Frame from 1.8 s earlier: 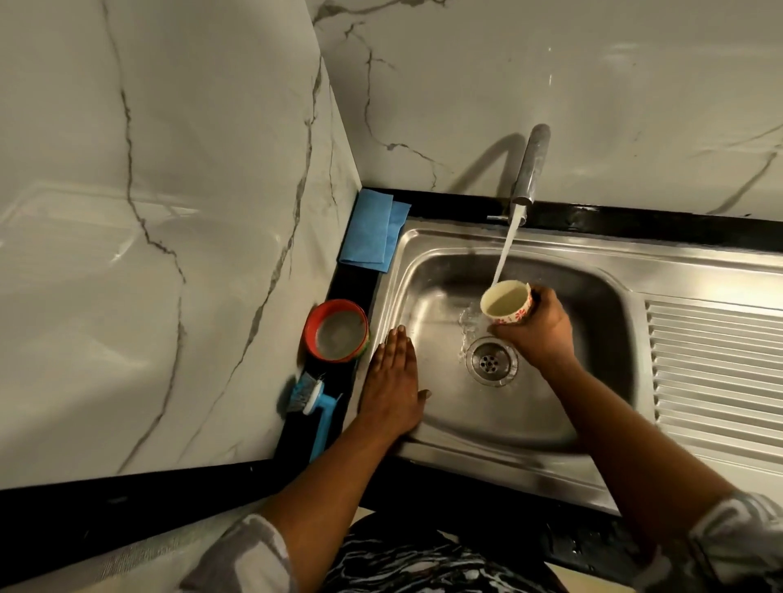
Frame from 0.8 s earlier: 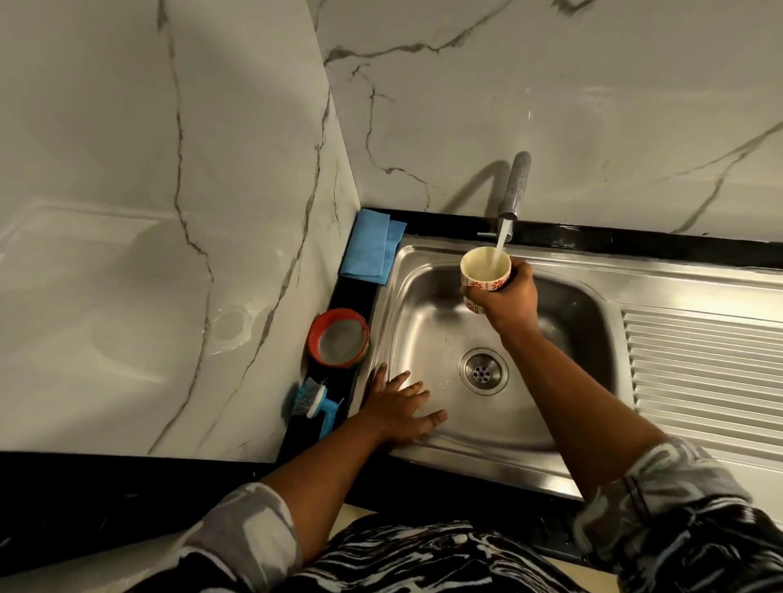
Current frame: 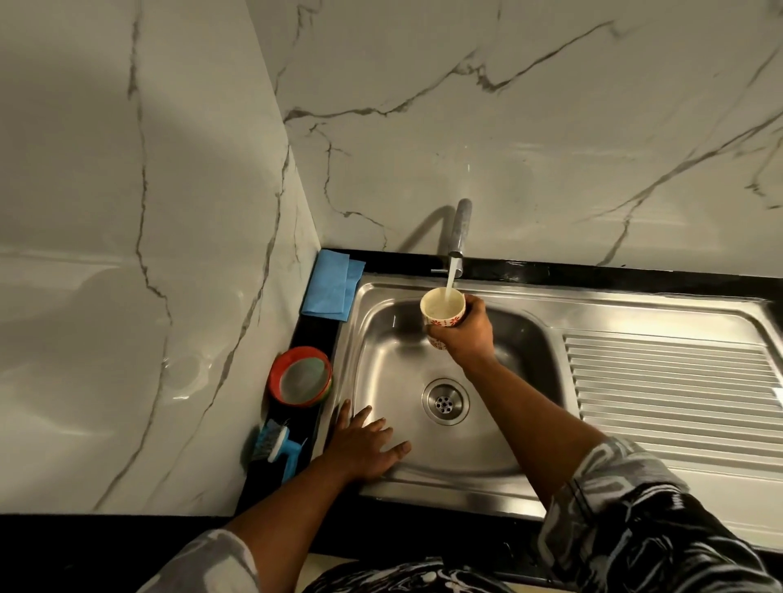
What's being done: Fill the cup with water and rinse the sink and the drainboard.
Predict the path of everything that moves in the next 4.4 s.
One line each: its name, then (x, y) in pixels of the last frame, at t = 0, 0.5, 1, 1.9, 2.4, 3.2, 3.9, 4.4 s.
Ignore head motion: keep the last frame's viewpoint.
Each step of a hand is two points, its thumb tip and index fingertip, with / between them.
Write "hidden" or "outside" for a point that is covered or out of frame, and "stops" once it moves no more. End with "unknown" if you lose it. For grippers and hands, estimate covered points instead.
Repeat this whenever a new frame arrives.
cream cup with red floral pattern: (442, 313) (444, 306) (444, 302) (379, 372) (406, 396) (437, 339) (441, 304) (441, 303)
left hand: (409, 443)/(391, 426) (411, 445)/(395, 425) (406, 441)/(390, 418) (397, 461)/(356, 410) (400, 461)/(359, 408) (399, 463)/(360, 409) stops
right hand: (423, 330)/(460, 300) (424, 324)/(460, 294) (424, 320)/(458, 290) (373, 401)/(390, 357) (394, 422)/(417, 381) (418, 344)/(450, 338) (424, 320)/(455, 293) (423, 318)/(455, 292)

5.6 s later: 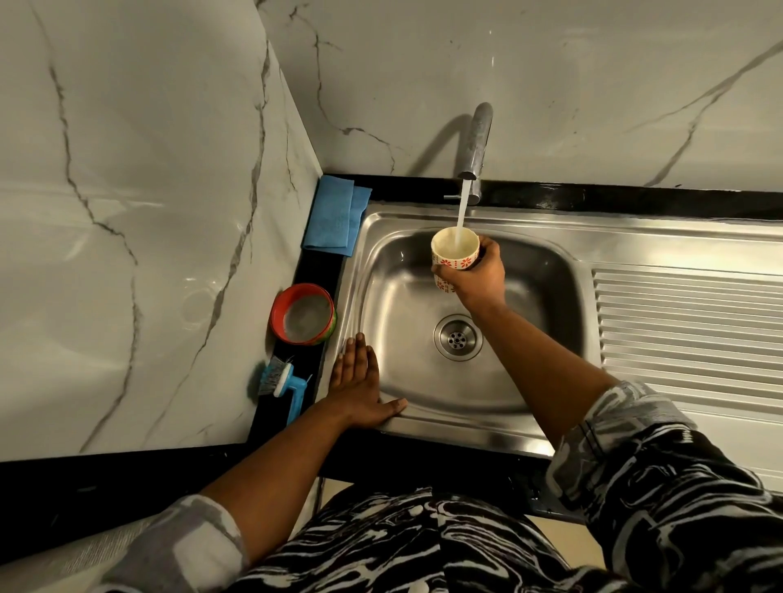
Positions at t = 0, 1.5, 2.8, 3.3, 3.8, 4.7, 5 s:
cream cup with red floral pattern: (454, 253) (456, 270) (586, 319) (632, 340) (632, 394) (492, 297) (457, 263)
right hand: (432, 269)/(472, 244) (434, 292)/(472, 261) (564, 341)/(604, 312) (615, 367)/(656, 321) (626, 433)/(651, 373) (472, 324)/(506, 288) (441, 286)/(474, 252)

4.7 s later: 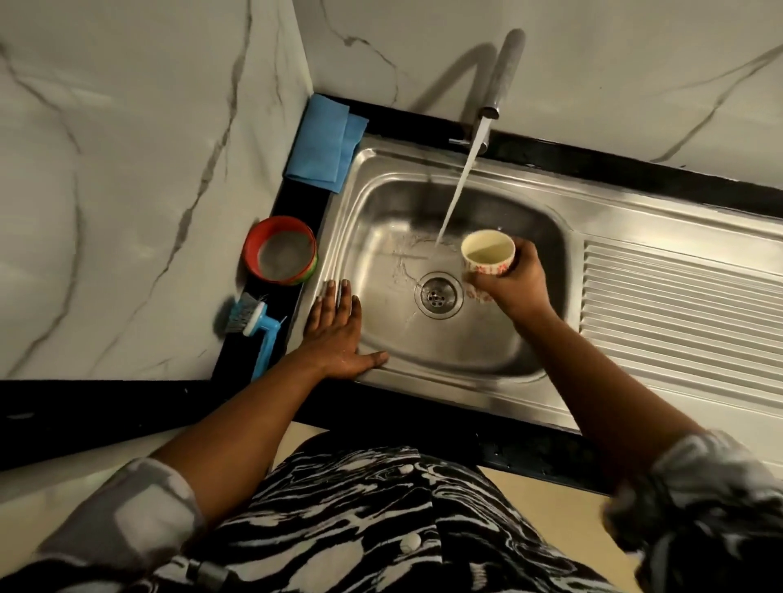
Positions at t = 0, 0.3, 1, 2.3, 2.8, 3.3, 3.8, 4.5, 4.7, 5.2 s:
cream cup with red floral pattern: (487, 257) (455, 216) (458, 205) (521, 263) (581, 320) (490, 346) (483, 317) (435, 277) (462, 270) (383, 224)
left hand: (387, 357)/(354, 294) (388, 360)/(355, 297) (387, 360)/(358, 295) (388, 356)/(371, 326) (386, 357)/(369, 318) (387, 355)/(368, 312) (388, 354)/(367, 313) (391, 355)/(357, 295) stops
right hand: (463, 282)/(502, 250) (435, 239)/(474, 207) (436, 228)/(476, 191) (512, 300)/(529, 239) (596, 352)/(581, 288) (502, 360)/(466, 325) (497, 342)/(471, 287) (425, 303)/(444, 253) (440, 294)/(479, 254) (360, 250)/(401, 212)

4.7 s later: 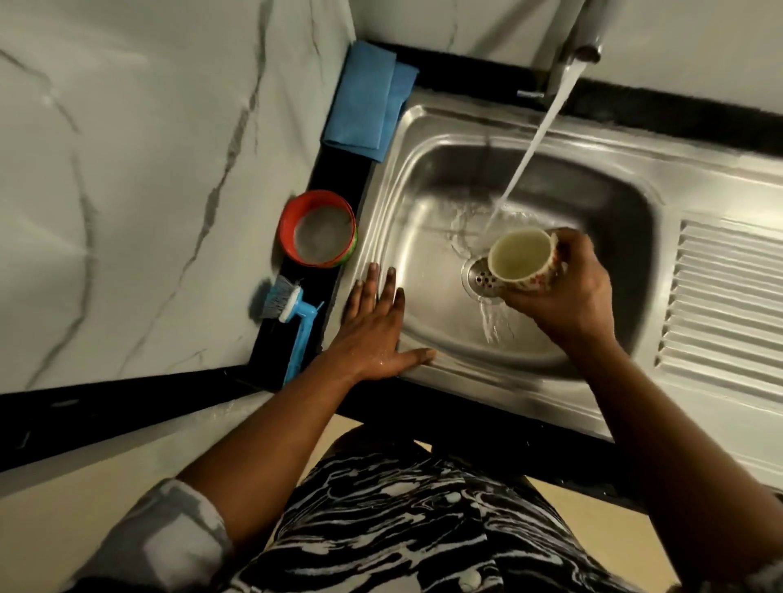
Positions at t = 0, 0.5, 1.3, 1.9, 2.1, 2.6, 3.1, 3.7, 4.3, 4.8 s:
cream cup with red floral pattern: (525, 260) (436, 205) (343, 164) (334, 165) stops
chrome faucet handle: (531, 94) (531, 94) (531, 94) (531, 94) (531, 94) (531, 94) (539, 92) (553, 113) (537, 129) (559, 96)
left hand: (434, 352)/(400, 283) (434, 355)/(401, 286) (430, 353)/(400, 284) (430, 355)/(401, 286) (430, 355)/(402, 286) (449, 327)/(427, 259) (473, 255)/(444, 180) (464, 261)/(429, 192) (458, 263)/(426, 191) (450, 267)/(425, 192)
right hand: (497, 288)/(548, 241) (405, 236)/(454, 189) (342, 195)/(330, 138) (344, 195)/(317, 145) (346, 195)/(317, 135) (512, 261)/(509, 232) (534, 113)/(525, 82) (551, 91)/(550, 80) (513, 136)/(544, 110) (367, 111)/(401, 112)

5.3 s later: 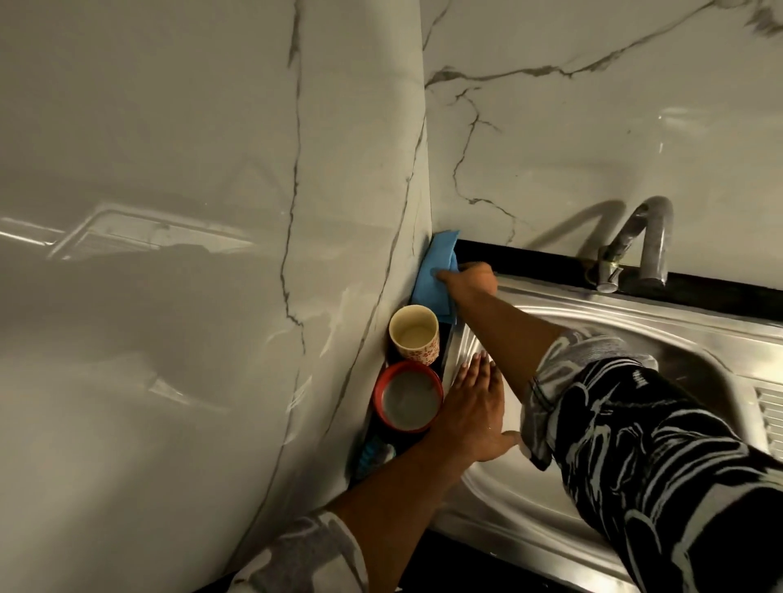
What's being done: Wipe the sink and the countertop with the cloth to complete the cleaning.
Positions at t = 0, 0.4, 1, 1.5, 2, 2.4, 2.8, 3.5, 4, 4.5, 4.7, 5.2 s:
blue cleaning cloth: (436, 276) (551, 319) outside outside outside outside outside outside outside outside outside outside
left hand: (519, 434)/(497, 361) (580, 454)/(543, 370) outside outside outside outside outside outside outside outside outside outside
right hand: (431, 271)/(451, 276) (552, 318)/(561, 311) outside outside outside outside outside outside outside outside outside outside

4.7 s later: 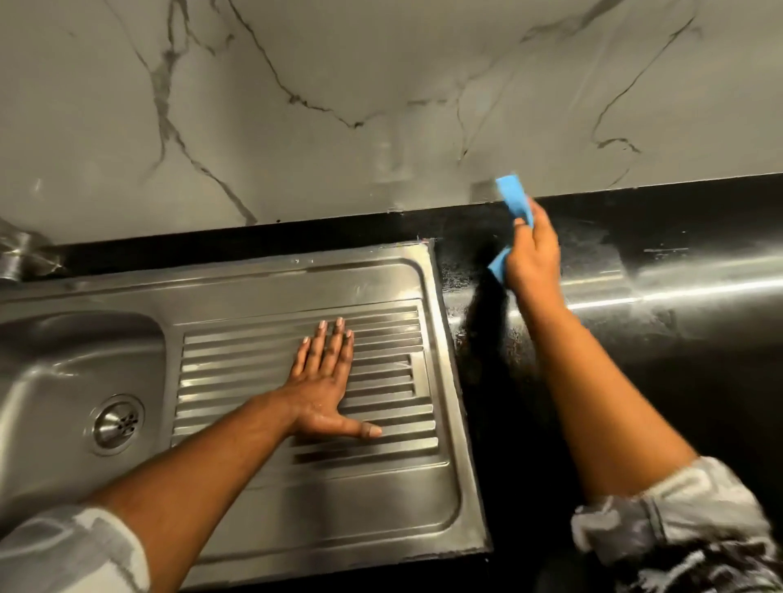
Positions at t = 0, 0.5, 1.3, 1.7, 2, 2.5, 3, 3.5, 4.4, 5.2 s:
blue cleaning cloth: (513, 224) (383, 254) (473, 303) (478, 407) (572, 515) (571, 456) (540, 447) (466, 346) (347, 542) outside
left hand: (381, 435)/(352, 333) (384, 432)/(349, 334) (384, 437)/(352, 334) (385, 437)/(351, 335) (387, 438)/(354, 335) (387, 438)/(354, 335) (386, 438)/(355, 335) (387, 438)/(355, 334) (331, 461)/(298, 370) outside
right hand: (522, 227)/(521, 206) (371, 269)/(373, 230) (455, 312)/(455, 276) (539, 441)/(527, 388) (626, 559)/(615, 500) (624, 449)/(628, 408) (526, 453)/(561, 406) (456, 345)/(484, 311) (344, 563)/(352, 505) outside

